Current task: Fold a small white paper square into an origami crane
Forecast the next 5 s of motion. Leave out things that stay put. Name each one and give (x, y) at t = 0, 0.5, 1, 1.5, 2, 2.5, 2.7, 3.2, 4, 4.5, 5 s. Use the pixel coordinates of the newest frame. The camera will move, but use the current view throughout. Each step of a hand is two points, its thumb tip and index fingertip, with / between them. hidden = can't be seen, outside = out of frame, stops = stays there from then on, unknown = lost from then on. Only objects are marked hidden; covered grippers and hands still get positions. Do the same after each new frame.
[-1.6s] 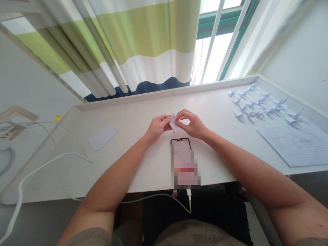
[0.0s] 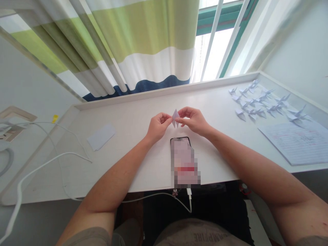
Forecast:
small white partly folded origami paper: (175, 118) (173, 115) (171, 115) (171, 115) (172, 115) (171, 112) (173, 112) (173, 116) (173, 125) stops
left hand: (175, 118)/(171, 120) (175, 117)/(170, 117) (177, 117)/(174, 116) (177, 116)/(173, 117) (177, 116)/(174, 115) (176, 117)/(172, 114) (175, 116)/(170, 115) (177, 116)/(169, 112) (176, 126)/(175, 126) (175, 128)/(175, 130) (174, 127)/(174, 129)
right hand: (173, 121)/(178, 117) (174, 118)/(176, 118) (173, 120)/(174, 121) (172, 119)/(176, 117) (175, 116)/(175, 118) (176, 114)/(176, 116) (176, 114)/(177, 115) (175, 117)/(178, 115) (176, 128)/(175, 130) (175, 129)/(175, 131) (176, 126)/(176, 128)

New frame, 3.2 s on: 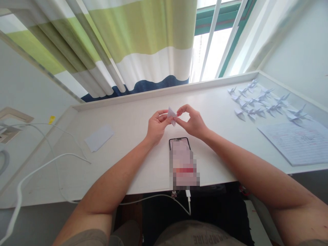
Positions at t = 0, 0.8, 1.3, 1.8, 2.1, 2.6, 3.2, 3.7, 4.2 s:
small white partly folded origami paper: (172, 116) (171, 125) (173, 127) (173, 126) (173, 125) (172, 125) (173, 125) (173, 122) (172, 125)
left hand: (175, 117)/(168, 113) (175, 126)/(174, 127) (174, 129)/(174, 131) (172, 128)/(173, 129) (171, 127)/(172, 129) (170, 127)/(169, 129) (170, 126)/(168, 129) (168, 124)/(167, 120) (159, 114)/(160, 117)
right hand: (173, 118)/(176, 115) (175, 128)/(173, 131) (173, 129)/(174, 132) (175, 126)/(175, 129) (175, 126)/(175, 129) (174, 125)/(177, 128) (176, 126)/(175, 122) (176, 125)/(177, 124) (172, 127)/(173, 126)

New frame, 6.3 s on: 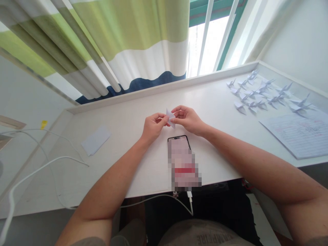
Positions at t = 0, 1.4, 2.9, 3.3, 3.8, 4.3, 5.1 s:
small white partly folded origami paper: (171, 118) (173, 119) (173, 124) stops
left hand: (172, 117)/(169, 120) (177, 123)/(173, 127) (168, 124)/(172, 126) (169, 125)/(170, 125) (169, 125)/(169, 124) (166, 124)/(167, 123) (168, 122)/(166, 123)
right hand: (168, 121)/(172, 115) (169, 116)/(173, 119) (177, 121)/(176, 123) (175, 123)/(173, 125) (174, 122)/(173, 125) (172, 122)/(171, 125) (177, 122)/(172, 126)

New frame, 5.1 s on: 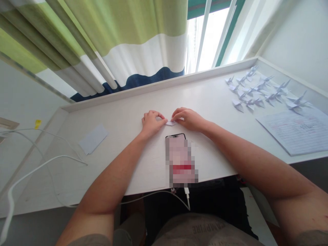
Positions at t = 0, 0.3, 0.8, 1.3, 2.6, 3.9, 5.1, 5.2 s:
left hand: (166, 120)/(164, 121) (165, 120)/(164, 120) (166, 124)/(170, 125) (171, 124)/(172, 125) (170, 122)/(169, 125) (170, 122)/(171, 122) (173, 116)/(171, 116) (173, 116)/(171, 116)
right hand: (175, 120)/(170, 124) (177, 122)/(170, 125) (174, 124)/(169, 124) (173, 124)/(172, 127) (173, 121)/(174, 123) (173, 120)/(175, 117) (169, 116)/(171, 118) (168, 116)/(172, 118)

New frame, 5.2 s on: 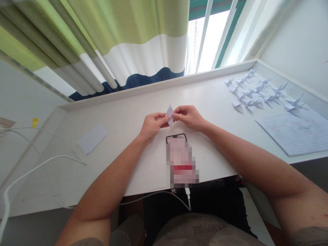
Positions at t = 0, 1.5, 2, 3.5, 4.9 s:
left hand: (175, 116)/(172, 117) (179, 116)/(171, 112) (179, 116)/(174, 116) (173, 111)/(172, 118) (179, 121)/(175, 121)
right hand: (169, 116)/(173, 118) (169, 110)/(175, 114) (172, 110)/(174, 116) (173, 117)/(168, 105) (172, 118)/(174, 117)

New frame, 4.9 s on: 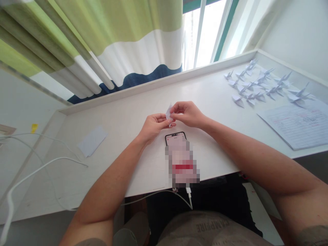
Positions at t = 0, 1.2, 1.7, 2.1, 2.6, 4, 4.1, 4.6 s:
left hand: (176, 120)/(173, 119) (173, 111)/(172, 118) (172, 113)/(173, 117) (173, 112)/(171, 118) (174, 113)/(173, 119) (174, 116)/(171, 120) (173, 116)/(170, 120) (169, 115)/(168, 118)
right hand: (170, 117)/(172, 115) (170, 112)/(172, 116) (169, 115)/(171, 117) (169, 113)/(171, 118) (168, 116)/(173, 119) (167, 109)/(174, 117) (168, 107)/(174, 118) (171, 113)/(169, 106)

